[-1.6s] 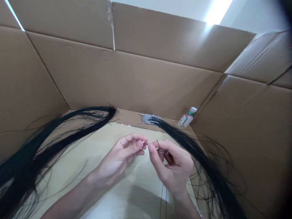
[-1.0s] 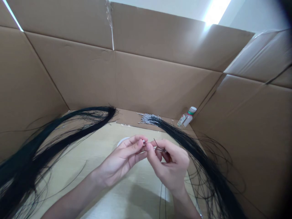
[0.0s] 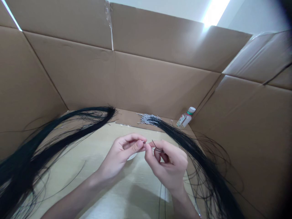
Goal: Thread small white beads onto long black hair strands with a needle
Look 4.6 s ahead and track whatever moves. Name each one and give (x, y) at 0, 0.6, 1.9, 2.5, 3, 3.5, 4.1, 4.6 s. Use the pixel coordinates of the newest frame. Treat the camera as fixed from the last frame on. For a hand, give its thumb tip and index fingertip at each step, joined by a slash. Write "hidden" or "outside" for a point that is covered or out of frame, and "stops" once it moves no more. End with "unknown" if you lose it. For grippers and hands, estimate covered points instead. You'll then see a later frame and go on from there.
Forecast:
long black strand: (160, 152) (158, 151) (157, 154) (157, 155) (157, 156) (157, 156) (154, 154) (155, 152)
left hand: (145, 141)/(147, 142) (145, 139)/(147, 141) (142, 138)/(143, 140) (141, 140)/(141, 138) (140, 140)/(142, 138) (142, 140)/(141, 138) (142, 141)/(141, 140) (143, 139)/(144, 138)
right hand: (149, 146)/(147, 151) (146, 145)/(145, 147) (146, 143)/(142, 144) (145, 144)/(142, 146) (145, 144)/(142, 147) (145, 143)/(142, 145) stops

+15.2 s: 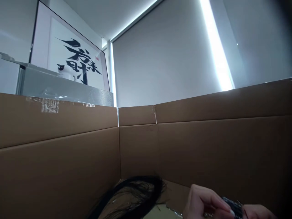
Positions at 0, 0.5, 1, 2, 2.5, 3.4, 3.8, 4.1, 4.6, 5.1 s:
small white bead: hidden hidden (228, 208) (229, 205) (230, 204) outside outside outside outside hidden

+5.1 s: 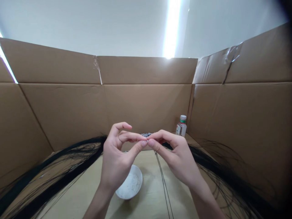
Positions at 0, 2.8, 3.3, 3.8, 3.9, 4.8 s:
long black strand: (159, 164) (157, 158) (153, 159) (166, 164) (172, 166) (176, 173)
right hand: (148, 140)/(145, 143) (149, 137)/(150, 140) (146, 138)/(146, 144) (159, 139)/(158, 138) (163, 140)/(162, 139) (158, 146)/(154, 150)

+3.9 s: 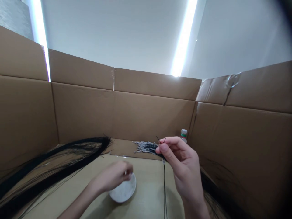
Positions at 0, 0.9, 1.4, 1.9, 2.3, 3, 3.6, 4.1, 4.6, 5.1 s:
long black strand: (164, 165) (166, 172) (161, 170) (162, 170) (161, 170) (161, 169) (161, 170) (160, 169) (160, 181) (147, 179)
small white bead: hidden (143, 149) (142, 153) (144, 155) (143, 155) (143, 154) (143, 155) (144, 155) (142, 153) (141, 153)
left hand: (129, 176)/(132, 175) (143, 150)/(145, 146) (146, 154)/(148, 150) (146, 157)/(150, 152) (146, 156)/(149, 153) (146, 155)/(148, 152) (147, 155)/(150, 152) (147, 157)/(150, 154) (142, 150)/(142, 152) (142, 147)/(143, 154)
right hand: (160, 144)/(159, 143) (155, 149)/(152, 152) (151, 158)/(150, 166) (152, 157)/(152, 168) (150, 156)/(147, 162) (151, 156)/(148, 163) (150, 156)/(147, 163) (149, 157)/(145, 163) (146, 153)/(144, 160) (150, 156)/(155, 171)

